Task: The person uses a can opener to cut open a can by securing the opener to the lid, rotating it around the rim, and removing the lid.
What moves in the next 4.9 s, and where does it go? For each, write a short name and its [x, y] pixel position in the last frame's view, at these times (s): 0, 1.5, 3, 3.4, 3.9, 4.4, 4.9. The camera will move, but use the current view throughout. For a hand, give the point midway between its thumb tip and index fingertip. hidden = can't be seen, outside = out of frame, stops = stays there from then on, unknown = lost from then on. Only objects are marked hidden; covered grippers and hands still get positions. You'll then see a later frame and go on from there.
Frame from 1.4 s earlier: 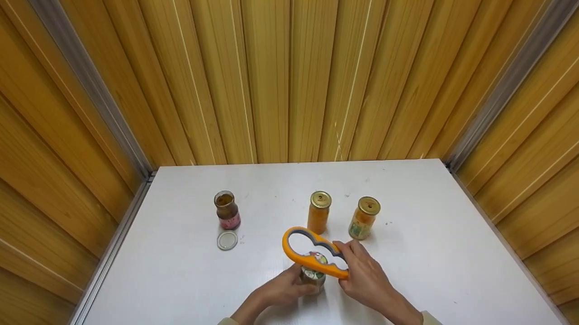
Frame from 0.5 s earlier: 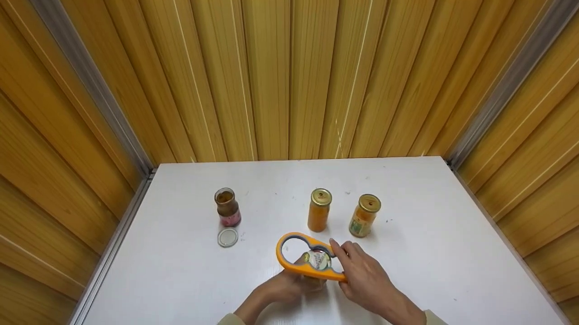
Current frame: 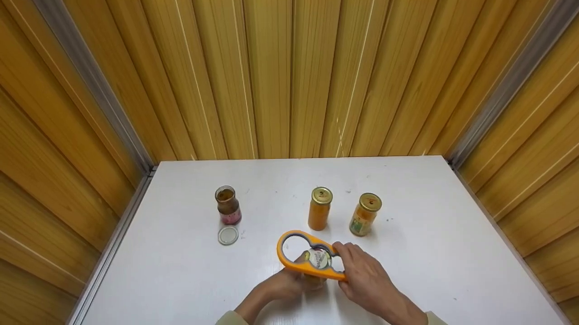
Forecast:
left hand: [322, 273] [322, 270] [329, 276] [332, 267] stops
right hand: [339, 266] [343, 286] [343, 272] [341, 279] stops

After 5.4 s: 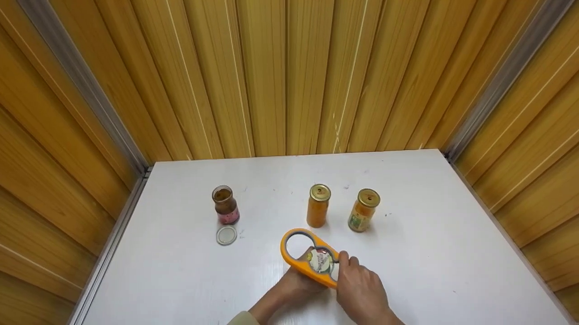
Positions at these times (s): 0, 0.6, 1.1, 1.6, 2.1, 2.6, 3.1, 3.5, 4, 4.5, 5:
orange jar opener: [317, 260] [316, 261] [315, 264] [314, 265] [314, 263] [327, 253] [336, 260] [336, 267] stops
glass jar with yellow contents: hidden hidden hidden hidden hidden [312, 269] [292, 254] [276, 232] [269, 209] [270, 199] [270, 199]
white and green printed lid: [319, 261] [320, 263] [318, 262] [318, 262] [318, 259] [330, 249] [339, 258] [340, 265] stops
left hand: [331, 270] [335, 269] [331, 271] [327, 276] [324, 271] [325, 283] [305, 262] [287, 233] [278, 210] [277, 200] [277, 200]
right hand: [345, 276] [343, 261] [339, 256] [332, 251] [330, 245] [345, 240] [354, 250] [357, 258] stops

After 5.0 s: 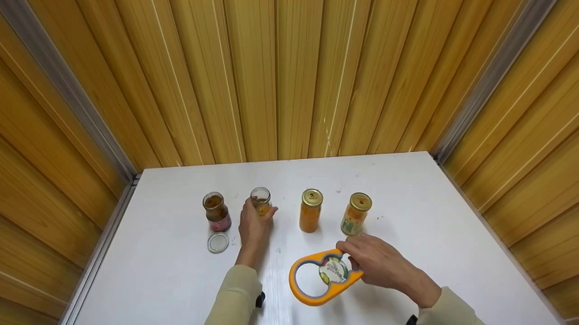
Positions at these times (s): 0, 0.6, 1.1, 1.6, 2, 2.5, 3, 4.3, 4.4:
orange jar opener: [330, 273] [331, 273] [330, 274] [327, 274] [326, 272] [323, 276] [317, 280] [312, 286] [312, 286]
white and green printed lid: [334, 270] [335, 270] [334, 271] [332, 271] [329, 270] [327, 273] [321, 277] [316, 283] [317, 283]
left hand: [269, 205] [269, 205] [267, 205] [255, 217] [268, 234] [305, 262] [313, 276] [321, 279] [321, 279]
right hand: [354, 264] [353, 265] [353, 265] [349, 264] [346, 263] [345, 266] [339, 270] [335, 276] [335, 276]

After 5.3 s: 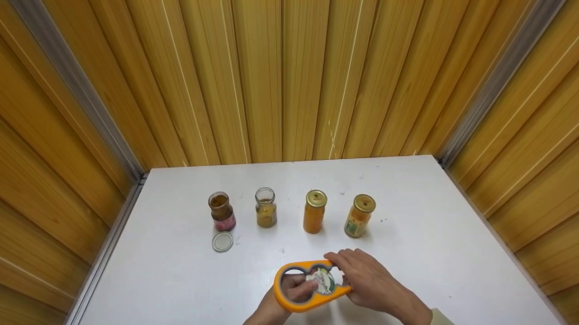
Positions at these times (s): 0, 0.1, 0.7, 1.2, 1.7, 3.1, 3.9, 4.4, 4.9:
orange jar opener: [317, 283] [317, 282] [322, 281] [322, 281] [324, 281] [326, 282] [345, 275] [351, 273] [352, 272]
white and green printed lid: [320, 281] [319, 280] [292, 277] [260, 237] [265, 237] [269, 240] stops
left hand: [328, 279] [327, 281] [292, 279] [258, 242] [262, 243] [278, 239] [308, 215] [318, 211] [321, 208]
right hand: [338, 273] [339, 272] [344, 274] [343, 274] [344, 274] [346, 277] [364, 273] [371, 272] [372, 272]

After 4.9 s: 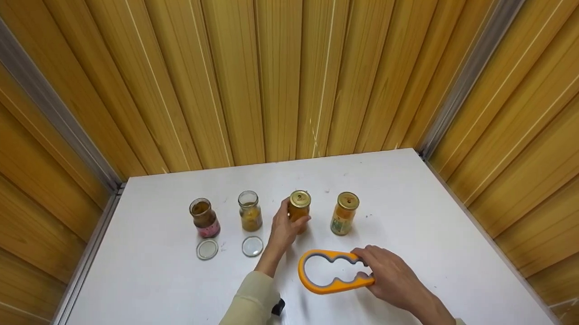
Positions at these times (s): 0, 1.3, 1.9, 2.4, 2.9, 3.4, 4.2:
orange jar opener: [339, 271] [340, 260] [330, 254] [316, 259] [303, 275] [296, 288] [293, 291]
glass jar with orange contents: [299, 213] [290, 237] [285, 261] [288, 281] [295, 299] [295, 305] [295, 307]
gold metal lid: [300, 199] [291, 221] [285, 247] [289, 267] [295, 285] [296, 290] [297, 291]
left hand: [306, 209] [298, 232] [296, 257] [298, 276] [305, 294] stops
right hand: [358, 270] [359, 261] [349, 255] [334, 261] [324, 273] [317, 284] [320, 291]

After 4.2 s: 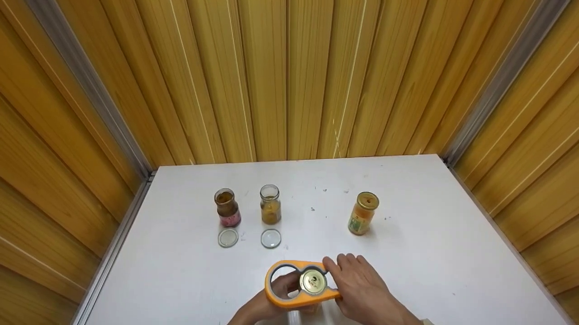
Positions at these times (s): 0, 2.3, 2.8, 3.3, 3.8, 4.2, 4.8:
orange jar opener: [308, 283] [309, 279] [310, 282] [309, 284] [310, 283] [311, 282] [324, 274]
glass jar with orange contents: [310, 297] hidden hidden [311, 294] [310, 289] [310, 288] [311, 282]
gold metal lid: [313, 282] [314, 281] [315, 283] [314, 282] [315, 277] [317, 276] [329, 269]
right hand: [335, 285] [340, 285] [341, 286] [336, 271] [329, 261] [329, 259] [343, 257]

